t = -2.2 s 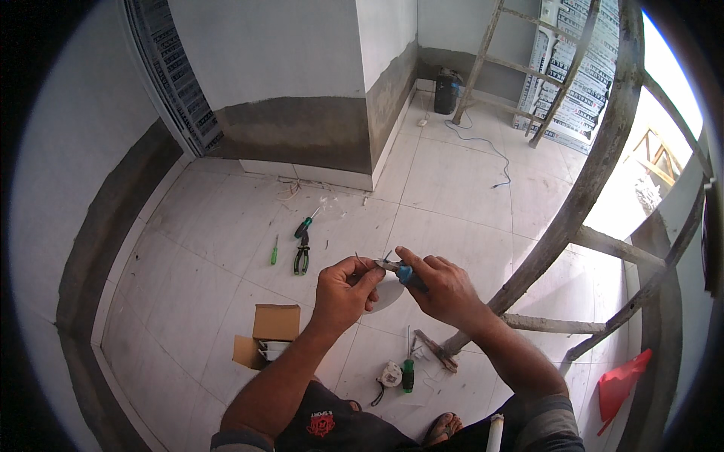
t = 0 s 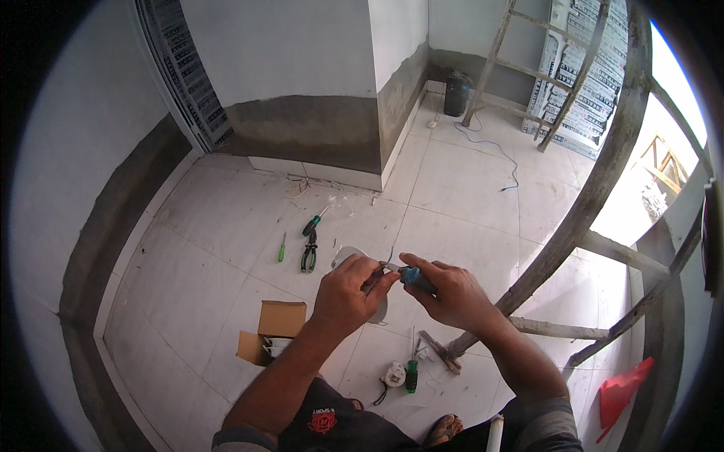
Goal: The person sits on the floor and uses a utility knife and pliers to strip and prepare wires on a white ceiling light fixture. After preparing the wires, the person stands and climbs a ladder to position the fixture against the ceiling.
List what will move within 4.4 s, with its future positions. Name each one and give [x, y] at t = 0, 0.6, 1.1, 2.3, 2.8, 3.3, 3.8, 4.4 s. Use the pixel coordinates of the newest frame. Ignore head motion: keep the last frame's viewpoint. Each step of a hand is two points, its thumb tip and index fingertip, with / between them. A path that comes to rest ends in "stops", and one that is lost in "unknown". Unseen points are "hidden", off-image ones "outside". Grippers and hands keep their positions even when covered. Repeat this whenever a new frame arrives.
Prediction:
round white ceiling light fixture: [363, 285] [366, 294] [369, 308] [384, 300] [377, 306] [375, 300] [385, 301] [369, 298]
left hand: [395, 277]/[377, 274] [395, 285]/[372, 289] [394, 277]/[360, 289] [374, 269]/[382, 272] [377, 274]/[379, 276] [374, 277]/[374, 275] stops
right hand: [410, 289]/[405, 257] [412, 294]/[404, 259] [412, 288]/[410, 250] [403, 296]/[403, 287] [409, 296]/[400, 257] [409, 289]/[398, 252] [406, 289]/[397, 250] [405, 292]/[398, 256]

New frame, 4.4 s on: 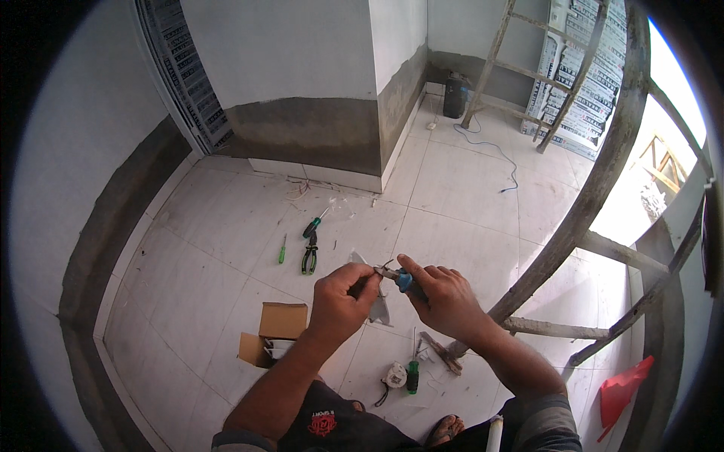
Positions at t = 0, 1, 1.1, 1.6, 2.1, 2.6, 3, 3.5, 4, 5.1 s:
round white ceiling light fixture: [374, 298] [360, 300] [361, 303] [347, 302] [378, 309] [377, 303] [382, 318] [388, 303] [390, 310] [387, 319]
blue-handled cutting pliers: [404, 281] [414, 287] [414, 289] [407, 285] [433, 306] [434, 331] stops
left hand: [377, 279]/[373, 276] [396, 294]/[378, 291] [396, 294]/[377, 294] [387, 288]/[357, 297] [369, 282]/[363, 284] [359, 288]/[362, 288] [375, 296]/[379, 299] [382, 297]/[382, 294] stops
right hand: [409, 292]/[403, 257] [417, 299]/[405, 268] [416, 300]/[405, 268] [403, 298]/[399, 267] [425, 308]/[432, 313] [426, 303]/[428, 294] [392, 296]/[382, 289] [396, 298]/[399, 297] [396, 289]/[407, 299] [396, 283]/[407, 292]

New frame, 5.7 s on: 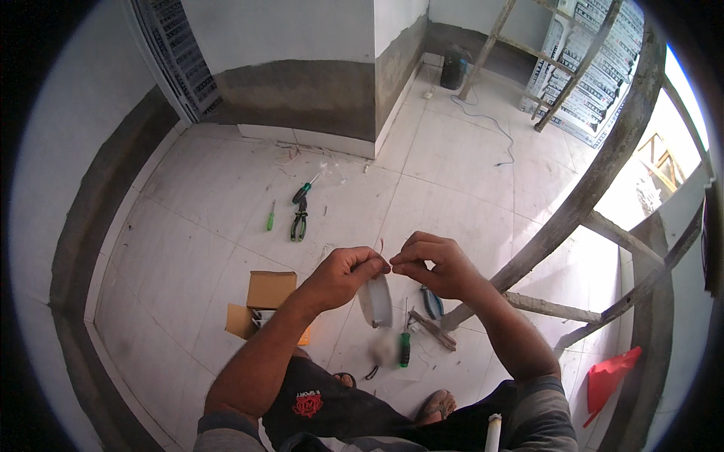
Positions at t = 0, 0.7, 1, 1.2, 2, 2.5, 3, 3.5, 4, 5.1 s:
round white ceiling light fixture: [376, 298] [372, 295] [380, 289] [377, 277] [384, 301] [395, 292] [398, 300] [401, 309] [368, 287] [359, 291]
left hand: [381, 265]/[385, 270] [386, 279]/[386, 276] [387, 276]/[387, 271] [390, 274]/[390, 266] [388, 282]/[394, 284] [397, 285]/[401, 278] [395, 279]/[397, 277] [401, 290]/[405, 283] [370, 274]/[370, 271] [363, 270]/[367, 265]
right hand: [398, 269]/[394, 265] [399, 273]/[392, 268] [402, 270]/[400, 266] [404, 265]/[410, 264] [409, 275]/[403, 270] [407, 268]/[417, 268] [402, 272]/[404, 267] [405, 273]/[418, 274] [420, 231]/[425, 250] [373, 248]/[375, 249]

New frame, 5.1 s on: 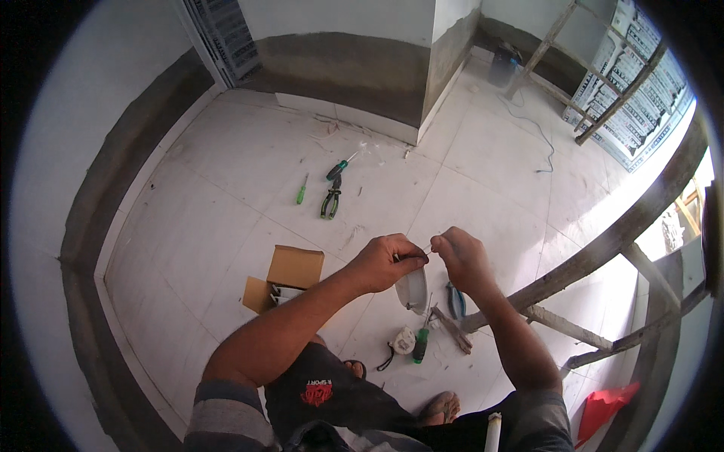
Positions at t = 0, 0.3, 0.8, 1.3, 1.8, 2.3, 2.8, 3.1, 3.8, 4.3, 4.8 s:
round white ceiling light fixture: [412, 285] [371, 222] [355, 221] [360, 227] [368, 228] [367, 241] [402, 317] [420, 334] [404, 336] [403, 338] [406, 345]
blue-handled cutting pliers: [455, 298] [455, 298] [455, 298] [455, 298] [455, 298] [455, 298] [455, 298] [455, 298] [455, 298] [455, 283] [459, 286]
green and black combination pliers: [331, 199] [331, 199] [331, 199] [341, 193] [357, 200] [367, 212] [380, 244] [389, 244] [379, 243] [381, 247] [391, 252]
worn reddish-brown utility knife: [451, 330] [451, 330] [451, 330] [451, 330] [451, 330] [451, 330] [447, 319] [445, 316] [459, 297] [464, 301] [463, 303]
left hand: [420, 263]/[423, 258] [352, 187]/[359, 191] [342, 195]/[338, 200] [357, 200]/[350, 198] [375, 204]/[364, 208] [387, 214]/[379, 224] [443, 256]/[438, 265] [452, 267]/[443, 278] [435, 271]/[428, 279] [435, 274]/[427, 283] [439, 285]/[431, 292]
right hand: [434, 241]/[435, 241] [451, 244]/[448, 248] [433, 272]/[434, 276] [427, 281]/[422, 279] [402, 353]/[391, 346] [439, 313]/[431, 311] [474, 324]/[476, 318] [467, 325]/[472, 314] [477, 300]/[475, 293] [477, 305]/[475, 303] [472, 297]/[477, 298]

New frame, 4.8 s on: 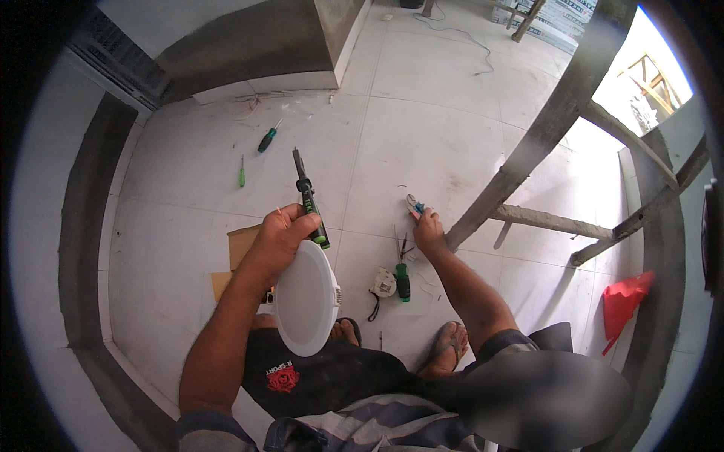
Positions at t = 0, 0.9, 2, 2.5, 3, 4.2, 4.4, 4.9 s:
round white ceiling light fixture: [305, 296] [301, 277] [307, 217] [294, 216] [285, 186] hidden hidden hidden
blue-handled cutting pliers: [417, 209] [405, 221] [401, 205] [393, 205] [384, 192] hidden hidden hidden
green and black combination pliers: [307, 198] [303, 185] [310, 146] [308, 133] [334, 108] hidden hidden hidden
worn reddish-brown utility knife: [425, 225] [424, 228] [408, 200] [405, 198] [396, 185] hidden hidden hidden
left hand: [317, 214]/[317, 225] [316, 204]/[313, 214] [320, 164]/[315, 170] [318, 163]/[313, 169] [338, 130]/[344, 134] unknown
right hand: [416, 216]/[423, 214] [400, 224]/[401, 221] [384, 186]/[390, 177] [353, 175]/[356, 167] [344, 130]/[342, 129] unknown

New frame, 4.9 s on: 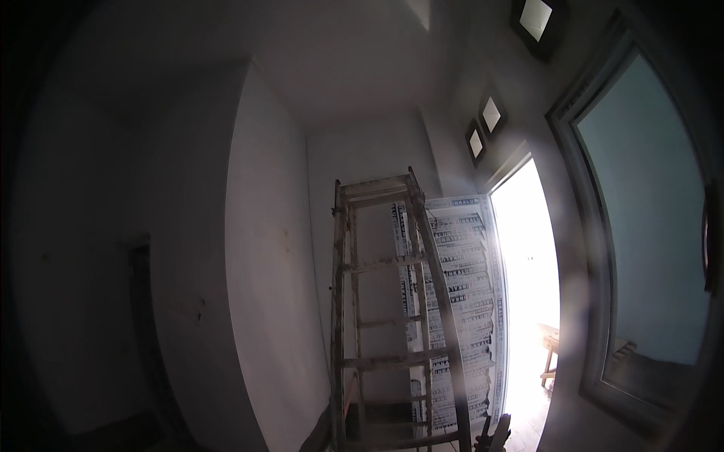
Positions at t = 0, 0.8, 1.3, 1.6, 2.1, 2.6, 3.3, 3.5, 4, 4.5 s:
round white ceiling light fixture: hidden hidden hidden hidden hidden [357, 392] [348, 298] [340, 302] [328, 288] [332, 281]
blue-handled cutting pliers: hidden hidden hidden hidden hidden [534, 383] [490, 267] [448, 255] [392, 202] [393, 175]
green and black combination pliers: hidden hidden hidden hidden hidden [522, 380] [473, 272] [433, 258] [386, 206] [387, 184]
worn reddish-brown utility knife: hidden hidden hidden hidden hidden [542, 380] [498, 271] [456, 254] [397, 201] [397, 172]
left hand: [310, 432]/[327, 430] [310, 416]/[321, 415] [322, 419]/[330, 417] [334, 420]/[341, 418] [347, 426]/[352, 423] [343, 391]/[342, 388] [333, 296]/[338, 295] [324, 297]/[329, 298] [308, 282]/[318, 287] [314, 273]/[323, 279]
right hand: outside [446, 445]/[444, 441] [460, 437]/[457, 434] [476, 432]/[472, 428] [496, 422]/[492, 419] [515, 393]/[515, 389] [477, 268]/[477, 262] [438, 255]/[437, 249] [386, 206]/[387, 202] [386, 183]/[386, 179]

